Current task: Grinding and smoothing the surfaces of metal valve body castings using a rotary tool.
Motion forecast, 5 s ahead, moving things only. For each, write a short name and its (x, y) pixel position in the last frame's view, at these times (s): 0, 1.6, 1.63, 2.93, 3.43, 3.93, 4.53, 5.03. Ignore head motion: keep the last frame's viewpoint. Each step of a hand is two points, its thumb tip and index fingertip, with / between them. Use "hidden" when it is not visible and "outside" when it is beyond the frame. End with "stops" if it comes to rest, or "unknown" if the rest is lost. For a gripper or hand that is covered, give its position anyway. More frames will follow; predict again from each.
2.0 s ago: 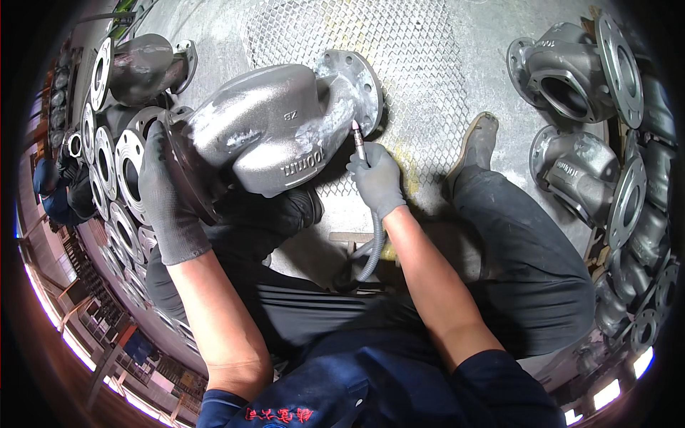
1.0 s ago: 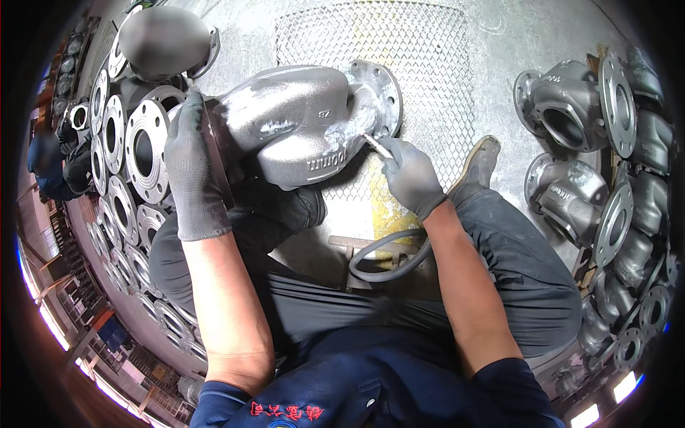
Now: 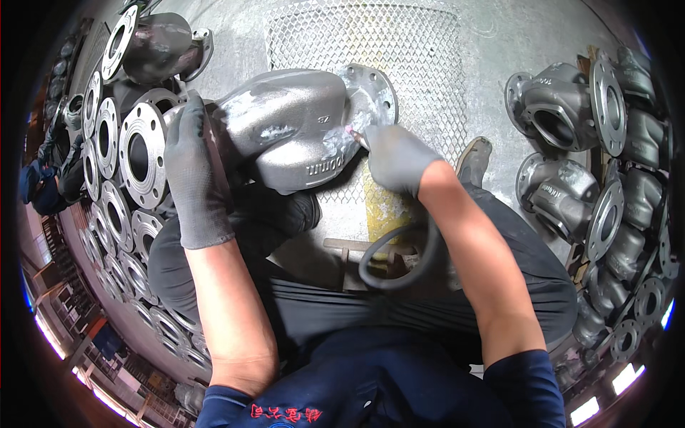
rotary grinder with pink tip and hose: (366, 142) (350, 153) (350, 153) (329, 165) (333, 162) (327, 167) (335, 165) (353, 164)
right hand: (382, 156)/(377, 153) (346, 166)/(353, 161) (345, 164)/(352, 160) (318, 181)/(326, 172) (322, 177)/(333, 165) (314, 184)/(324, 170) (325, 179)/(333, 176) (363, 178)/(352, 156)

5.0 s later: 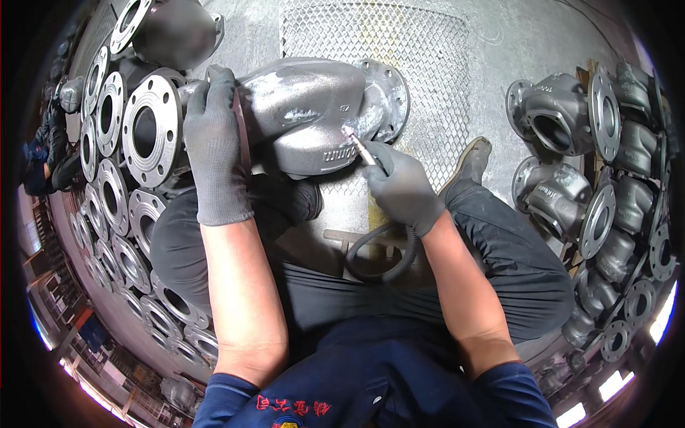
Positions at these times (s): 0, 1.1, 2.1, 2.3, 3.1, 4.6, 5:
flanged metal valve body casting: (314, 116) (311, 114) (311, 114) (308, 113) (304, 110) stops
rotary grinder with pink tip and hose: (365, 153) (367, 162) (373, 158) (367, 160) (349, 107) (331, 101) (326, 106)
left hand: (233, 82)/(226, 69) (226, 90)/(219, 62) (226, 85)/(219, 69) (223, 77)/(220, 73) (233, 74)/(218, 82) (245, 74)/(219, 72) (239, 75)/(220, 80)
right hand: (375, 166)/(364, 145) (373, 176)/(366, 155) (377, 172)/(373, 154) (375, 173)/(370, 156) (385, 103)/(349, 97) (374, 99)/(333, 93) (359, 112)/(341, 99)

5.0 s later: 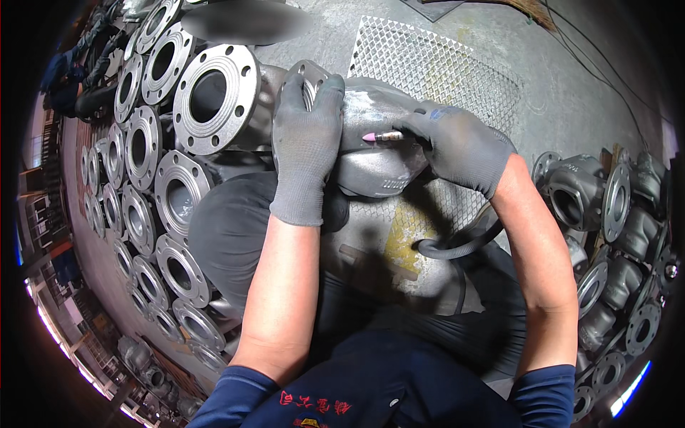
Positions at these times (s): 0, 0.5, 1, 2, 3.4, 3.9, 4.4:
flanged metal valve body casting: (372, 134) (373, 133) (376, 134) (376, 134) (375, 137) (382, 135) (434, 154)
rotary grinder with pink tip and hose: (396, 136) (391, 146) (409, 145) (401, 106) (395, 115) (441, 112) (519, 196)
left hand: (332, 80)/(302, 74) (338, 84)/(298, 72) (336, 81)/(299, 74) (332, 99)/(316, 77) (314, 101)/(310, 77) (324, 92)/(313, 62) (413, 201)/(444, 152)
right hand: (423, 151)/(411, 134) (411, 155)/(402, 143) (439, 156)/(424, 146) (419, 116)/(415, 106) (418, 129)/(399, 110) (449, 136)/(433, 111) (510, 194)/(499, 192)

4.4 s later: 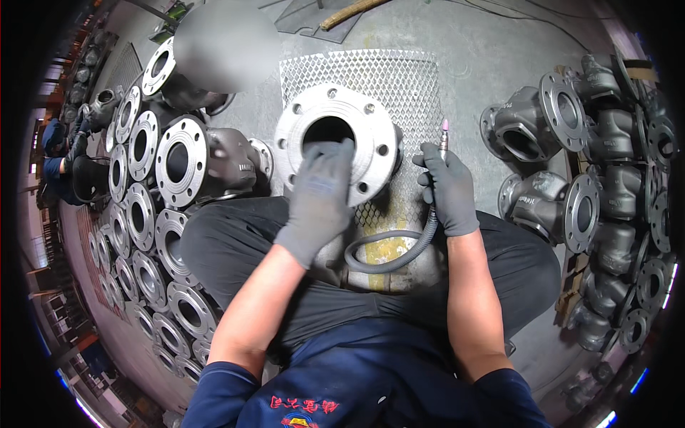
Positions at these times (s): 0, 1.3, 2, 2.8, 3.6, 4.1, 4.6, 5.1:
flanged metal valve body casting: (342, 147) (317, 175) (311, 164) (307, 154) (303, 167) (306, 167) (309, 179) (302, 189)
rotary grinder with pink tip and hose: (443, 150) (427, 184) (428, 185) (389, 180) (381, 161) (387, 163) (387, 171) (381, 173)
left hand: (344, 192)/(346, 141) (306, 167)/(270, 160) (305, 136)/(272, 146) (250, 137)/(256, 138) (250, 178)/(246, 174) (269, 188)/(251, 171) (270, 218)/(244, 188) (254, 233)/(229, 203)
right hand: (430, 152)/(425, 156) (417, 187)/(416, 180) (424, 197)/(424, 181) (391, 192)/(387, 179) (384, 168)/(378, 149) (388, 163)/(379, 155) (388, 177)/(379, 163) (386, 178)/(376, 164)

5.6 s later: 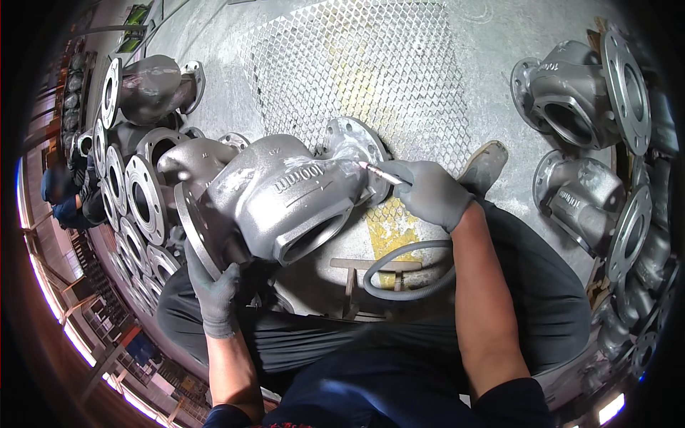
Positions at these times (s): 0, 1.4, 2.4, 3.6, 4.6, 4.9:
flanged metal valve body casting: (284, 198) (281, 198) (279, 204) (274, 143) (256, 180) (246, 186)
rotary grinder with pink tip and hose: (386, 175) (385, 162) (404, 196) (430, 189) (395, 184) (379, 173)
left hand: (235, 265)/(200, 227) (244, 269)/(206, 228) (259, 252)/(221, 214) (267, 222)/(235, 199) (217, 193)/(215, 188) (217, 190)/(215, 185)
right hand: (397, 189)/(379, 167) (391, 173)/(370, 157) (420, 220)/(403, 192) (431, 210)/(424, 177) (400, 198)/(393, 172) (383, 183)/(374, 155)

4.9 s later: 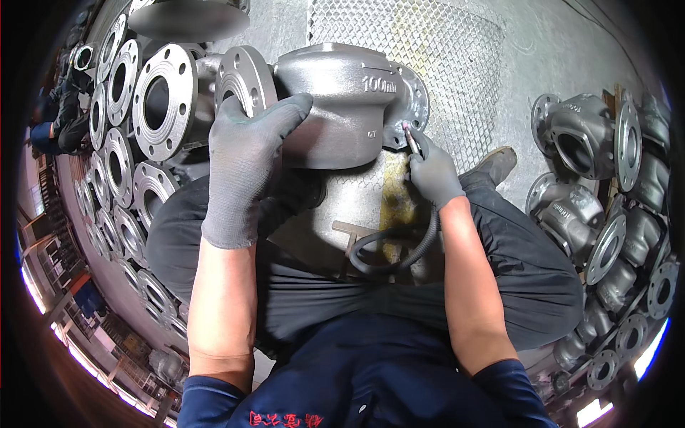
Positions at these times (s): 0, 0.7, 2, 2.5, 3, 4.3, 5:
flanged metal valve body casting: (330, 107) (320, 107) (402, 91) (424, 72) (421, 80) (384, 156) (457, 143)
rotary grinder with pink tip and hose: (413, 146) (426, 138) (517, 152) (515, 150) (510, 146) (484, 153) (551, 155)
left hand: (304, 97)/(279, 98) (302, 99)/(279, 105) (435, 84)/(442, 44) (383, 36)/(344, 21) (352, 94)/(354, 82) (297, 98)/(282, 90) (411, 118)/(404, 108)
right hand: (416, 155)/(412, 129) (432, 145)/(424, 121) (507, 165)/(517, 144) (508, 162)/(516, 143) (504, 159)/(512, 137) (446, 166)/(455, 157) (529, 155)/(524, 153)

